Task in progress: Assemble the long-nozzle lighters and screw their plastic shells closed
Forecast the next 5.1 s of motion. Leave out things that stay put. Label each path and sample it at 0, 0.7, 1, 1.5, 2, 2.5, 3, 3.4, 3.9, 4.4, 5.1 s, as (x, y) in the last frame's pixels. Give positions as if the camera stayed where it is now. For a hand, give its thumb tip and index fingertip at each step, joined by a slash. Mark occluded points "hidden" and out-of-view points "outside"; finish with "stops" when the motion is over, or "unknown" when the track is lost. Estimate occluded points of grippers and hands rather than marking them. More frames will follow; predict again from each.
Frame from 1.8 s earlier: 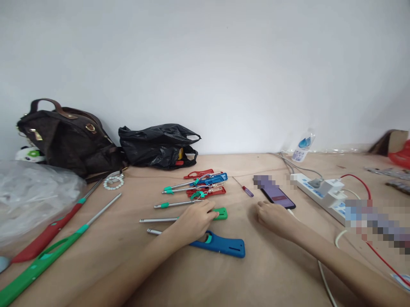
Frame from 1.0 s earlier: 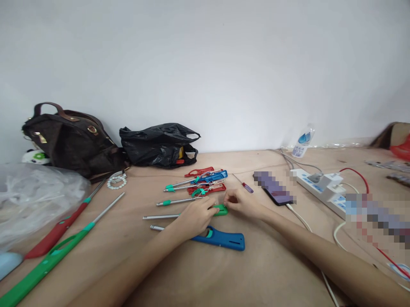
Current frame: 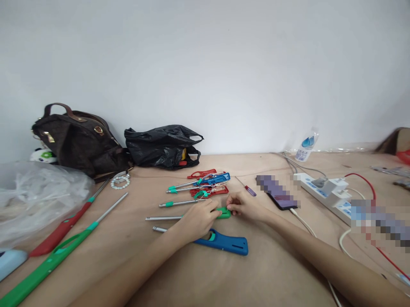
small purple-handled screwdriver: (247, 188) (251, 175) (241, 185) (238, 191) (236, 192) (230, 191) (232, 192) (231, 194) stops
right hand: (224, 209)/(228, 209) (252, 174)/(254, 175) (246, 178)/(244, 179) (241, 186)/(238, 188) (240, 188)/(236, 184) (229, 180)/(231, 182) (230, 182)/(237, 185) (227, 186)/(236, 187) (226, 192)/(228, 191) (229, 188)/(232, 189) (230, 189)/(234, 191)

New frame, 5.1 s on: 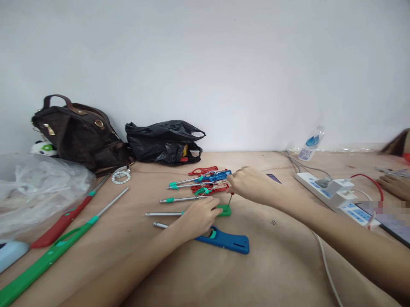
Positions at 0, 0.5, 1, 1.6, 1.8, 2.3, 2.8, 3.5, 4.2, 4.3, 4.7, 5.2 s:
green long-nozzle lighter (shorter): (224, 211) (223, 210) (223, 211) (223, 211) (223, 211) (223, 211) (224, 210) (223, 211) (222, 213) (222, 215) (215, 216) (215, 216)
small purple-handled screwdriver: (232, 194) (232, 193) (231, 194) (232, 194) (231, 195) (231, 193) (231, 195) (230, 197) (247, 178) (246, 183) hidden hidden
metal nozzle assembly with wires: (185, 200) (185, 200) (185, 200) (185, 200) (185, 200) (185, 200) (185, 200) (185, 200) (185, 200) (185, 200) (192, 196) (192, 195)
left hand: (216, 212)/(219, 216) (216, 212)/(219, 217) (216, 214)/(219, 216) (216, 213)/(218, 216) (217, 213)/(217, 217) (216, 213)/(218, 217) (216, 214)/(217, 216) (216, 212)/(219, 216) (215, 216)/(220, 219) (215, 218)/(220, 221) (199, 195)/(202, 196) (194, 196)/(196, 197)
right hand: (232, 187)/(236, 189) (230, 191)/(230, 189) (227, 192)/(234, 191) (228, 192)/(231, 189) (227, 190)/(234, 188) (236, 186)/(234, 190) (228, 192)/(235, 188) (232, 195)/(232, 196) (250, 176)/(250, 176) (250, 185)/(249, 184) (230, 190)/(228, 190) (227, 186)/(224, 188)

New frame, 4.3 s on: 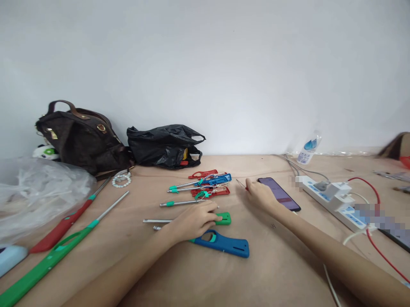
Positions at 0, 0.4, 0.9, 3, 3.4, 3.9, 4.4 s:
red lighter shell half: (214, 192) (215, 191) (214, 190) (218, 205) stops
metal nozzle assembly with wires: (185, 203) (192, 199) (192, 199) (197, 199) (199, 190) (201, 198) (198, 207)
left hand: (215, 222)/(220, 224) (200, 198)/(202, 199) (194, 200)/(196, 201) (195, 199)/(198, 201) (198, 192)/(201, 193) (201, 198)/(203, 201) (200, 205)/(202, 210)
right hand: (250, 188)/(249, 188) (230, 193)/(228, 193) (227, 190)/(224, 192) (232, 194)/(223, 192) (233, 187)/(229, 188) (229, 196)/(228, 196) (228, 201)/(226, 204)

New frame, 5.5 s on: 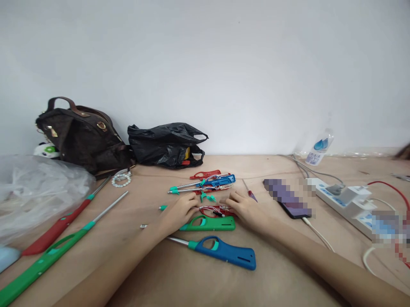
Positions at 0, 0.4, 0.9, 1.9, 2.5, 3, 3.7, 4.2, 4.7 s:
metal nozzle assembly with wires: (199, 209) (199, 208) (198, 208) (201, 209) (191, 210) (180, 211) stops
left hand: (197, 208)/(200, 211) (197, 207)/(200, 212) (199, 207)/(199, 211) (199, 210)/(201, 214) (201, 206)/(203, 210) (207, 204)/(208, 208) stops
right hand: (230, 207)/(222, 206) (230, 209)/(219, 207) (230, 210)/(220, 209) (231, 205)/(227, 206) (223, 210)/(223, 214) (222, 212)/(222, 214) (222, 209)/(223, 214) (222, 210)/(220, 214) (222, 210)/(219, 213)

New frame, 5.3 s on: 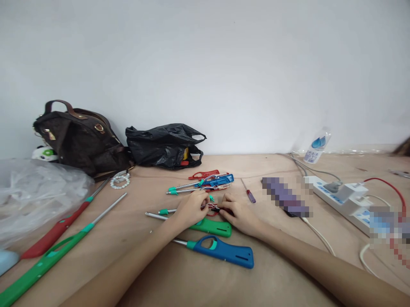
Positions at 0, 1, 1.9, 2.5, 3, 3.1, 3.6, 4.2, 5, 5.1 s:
metal nozzle assembly with wires: (177, 211) (177, 211) (176, 209) (177, 208) (196, 207) (196, 206) (198, 206) (175, 209) stops
teal plastic trigger: (211, 199) (211, 199) (211, 199) (211, 199) (211, 199) (211, 199) (210, 198) (211, 206) stops
left hand: (204, 205)/(207, 207) (203, 203)/(208, 201) (203, 208)/(209, 210) (203, 210)/(209, 210) (199, 194)/(205, 197) (201, 193)/(209, 193) (208, 197)/(209, 200) (209, 209)/(208, 211) stops

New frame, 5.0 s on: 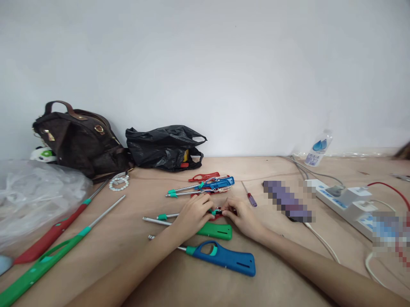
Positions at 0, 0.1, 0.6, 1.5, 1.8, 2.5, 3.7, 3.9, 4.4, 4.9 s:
metal nozzle assembly with wires: (176, 215) (176, 215) (178, 215) (179, 214) (179, 214) (179, 214) (176, 215) (176, 215) (193, 211) (197, 212)
left hand: (212, 213)/(212, 214) (212, 214)/(211, 215) (210, 214)/(215, 217) (208, 214)/(217, 209) (208, 214)/(215, 213) (207, 218)/(214, 222) (203, 211)/(202, 218) (203, 212)/(202, 219) (200, 211)/(201, 214) (197, 211)/(198, 216)
right hand: (224, 211)/(225, 215) (224, 211)/(224, 215) (225, 212)/(224, 215) (224, 211)/(226, 216) (224, 212)/(225, 217) (225, 215)/(227, 220) (222, 215)/(218, 216) (223, 215)/(218, 216) (224, 215)/(216, 214) (238, 193)/(241, 196)

